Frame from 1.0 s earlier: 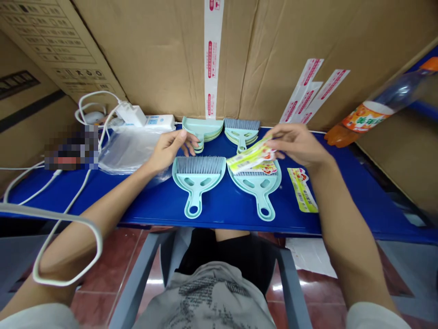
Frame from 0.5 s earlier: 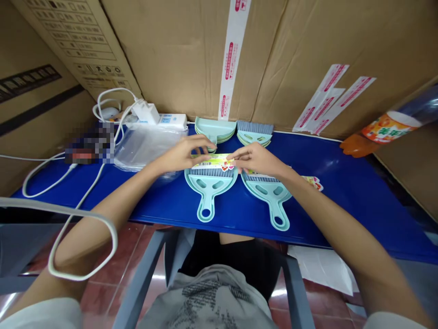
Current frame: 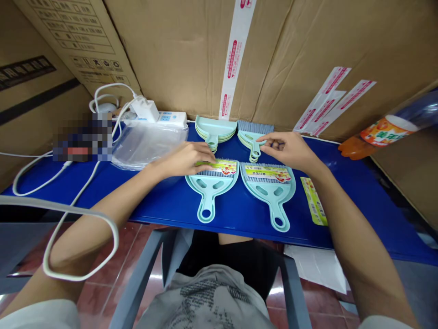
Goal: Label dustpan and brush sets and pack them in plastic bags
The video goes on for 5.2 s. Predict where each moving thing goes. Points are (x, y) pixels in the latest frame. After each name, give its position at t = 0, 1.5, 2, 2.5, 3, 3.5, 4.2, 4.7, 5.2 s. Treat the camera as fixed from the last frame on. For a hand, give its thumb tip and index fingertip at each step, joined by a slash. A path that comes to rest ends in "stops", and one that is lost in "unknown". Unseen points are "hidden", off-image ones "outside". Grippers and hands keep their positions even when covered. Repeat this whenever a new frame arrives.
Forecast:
yellow-green product label card: (216, 166) (217, 169) (214, 165) (211, 166) (211, 166) (213, 169) (207, 149) (208, 146) (199, 138)
mint dustpan and brush set: (211, 182) (211, 182) (211, 182) (211, 182) (211, 182) (215, 183) (228, 163) (230, 148) (241, 145)
left hand: (216, 171)/(218, 168) (217, 174)/(219, 171) (215, 161)/(214, 162) (210, 154)/(209, 157) (208, 150)/(207, 152) (207, 139)/(203, 146) (202, 121)/(212, 140) (215, 146)/(215, 134) (207, 142)/(206, 131)
right hand: (257, 149)/(254, 144) (295, 134)/(294, 137) unknown

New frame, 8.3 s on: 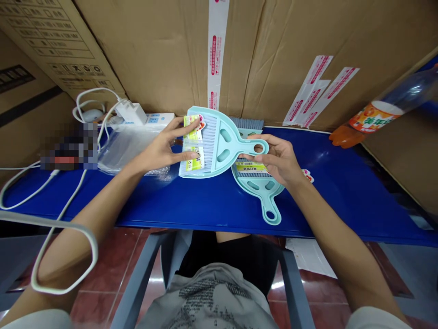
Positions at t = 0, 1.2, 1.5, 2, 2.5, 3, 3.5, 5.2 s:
yellow-green product label card: (194, 143) (192, 147) (197, 137) (210, 130) (216, 124) (215, 111) (241, 176) (271, 138)
mint dustpan and brush set: (216, 143) (213, 150) (217, 141) (226, 136) (233, 131) (224, 128) (216, 189) (248, 135)
left hand: (199, 159)/(203, 122) (189, 129)/(181, 103) (194, 136)/(188, 114) (179, 123)/(178, 115) (181, 123)/(182, 124) (194, 127)/(206, 134) (207, 150)/(214, 155) (147, 131)/(139, 132)
right hand: (253, 158)/(250, 139) (248, 161)/(246, 143) (250, 159)/(249, 143) (266, 131)/(261, 138) (274, 125)/(267, 135) (247, 152)/(250, 149) (247, 142)/(238, 160) (271, 134)/(268, 133)

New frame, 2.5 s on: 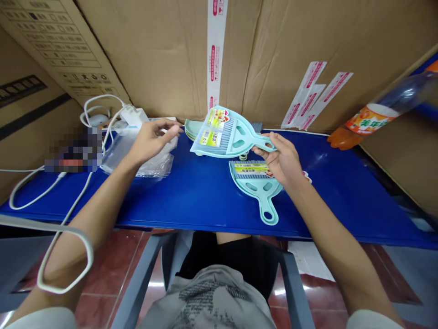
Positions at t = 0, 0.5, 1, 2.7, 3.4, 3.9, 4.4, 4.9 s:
yellow-green product label card: (214, 128) (212, 116) (239, 177) (267, 140) (265, 146) (252, 164) (240, 161) (255, 147)
mint dustpan and brush set: (231, 134) (221, 132) (215, 191) (245, 138) (243, 146) (231, 172) (219, 162) (234, 143)
clear plastic bag: hidden hidden hidden (153, 154) (186, 200) (184, 216) (185, 192) (198, 168)
left hand: (181, 128)/(182, 129) (193, 131)/(205, 138) (206, 152)/(212, 158) (149, 135)/(142, 137) (201, 180)/(210, 176) (211, 186)/(209, 187) (141, 105)/(158, 115) (178, 142)/(175, 149)
right hand: (269, 129)/(263, 138) (243, 154)/(246, 151) (243, 145)/(235, 162) (267, 137)/(264, 136) (266, 140)/(262, 137) (246, 161)/(244, 159) (235, 157)/(233, 155) (253, 142)/(252, 140)

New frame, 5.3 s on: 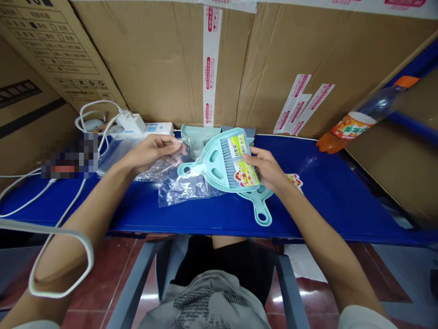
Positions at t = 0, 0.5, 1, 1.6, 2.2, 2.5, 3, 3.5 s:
yellow-green product label card: (243, 161) (247, 153) (245, 154) (240, 156) (240, 151) (239, 149) (240, 149) (234, 151)
mint dustpan and brush set: (222, 163) (226, 149) (225, 150) (221, 151) (220, 149) (219, 147) (219, 147) (215, 147)
clear plastic bag: (192, 175) (201, 150) (207, 150) (210, 153) (214, 152) (213, 150) (217, 150) (216, 148)
left hand: (183, 147)/(183, 151) (189, 149)/(192, 139) (182, 136)/(179, 137) (194, 144)/(193, 147) (193, 146)/(191, 146) (189, 144)/(187, 145) (188, 145)/(186, 146) (181, 138)/(180, 143)
right hand: (238, 156)/(236, 153) (246, 147)/(244, 143) (243, 149)/(242, 145) (239, 151)/(238, 143) (233, 164)/(235, 138) (242, 151)/(248, 126) (250, 144)/(244, 152) (248, 148)/(245, 146)

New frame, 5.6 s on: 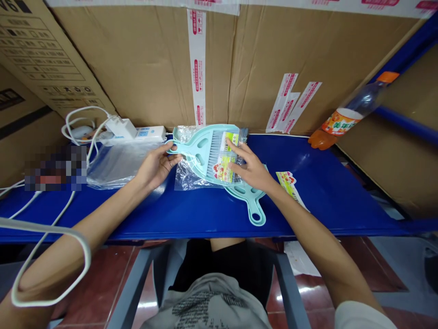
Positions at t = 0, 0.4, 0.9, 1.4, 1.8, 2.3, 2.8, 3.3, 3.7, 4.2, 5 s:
yellow-green product label card: (227, 156) (228, 159) (226, 160) (227, 160) (232, 165) (236, 163) (231, 164) (233, 167) (231, 166) (214, 137) (216, 140)
mint dustpan and brush set: (208, 154) (210, 155) (209, 155) (209, 156) (215, 162) (217, 160) (213, 160) (214, 163) (213, 162) (196, 138) (197, 140)
clear plastic bag: (209, 158) (211, 160) (209, 160) (210, 161) (213, 166) (217, 164) (215, 162) (217, 166) (221, 165) (209, 139) (211, 142)
left hand: (174, 142)/(172, 144) (177, 145)/(175, 146) (174, 143)/(173, 145) (176, 144)/(175, 146) (182, 148)/(182, 151) (183, 147)/(182, 150) (179, 145)/(177, 148) (181, 146)/(180, 149) (179, 146)/(178, 148) (160, 133)/(158, 136) (161, 135)/(160, 137)

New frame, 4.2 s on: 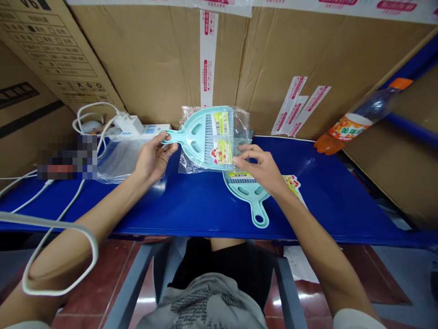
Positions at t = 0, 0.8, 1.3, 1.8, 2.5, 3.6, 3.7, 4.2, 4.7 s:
yellow-green product label card: (221, 138) (222, 141) (229, 151) (231, 156) (234, 162) (237, 152) (240, 152) (310, 117) (271, 138)
mint dustpan and brush set: (203, 138) (204, 140) (210, 149) (213, 152) (216, 157) (217, 150) (221, 149) (309, 135) (276, 150)
clear plastic bag: (216, 140) (218, 143) (218, 154) (219, 157) (221, 161) (230, 152) (234, 151) (312, 130) (276, 146)
left hand: (168, 131)/(166, 134) (168, 133)/(167, 135) (176, 138)/(175, 139) (178, 140)/(178, 142) (182, 141)/(181, 145) (183, 141)/(181, 144) (186, 142)/(186, 146) (192, 148)/(200, 155) (192, 148)/(199, 155)
right hand: (233, 158)/(236, 164) (241, 153)/(240, 151) (233, 164)/(234, 142) (231, 167)/(229, 142) (237, 148)/(237, 151) (245, 147)/(262, 129) (248, 146)/(258, 132) (298, 114)/(303, 112) (272, 131)/(268, 131)

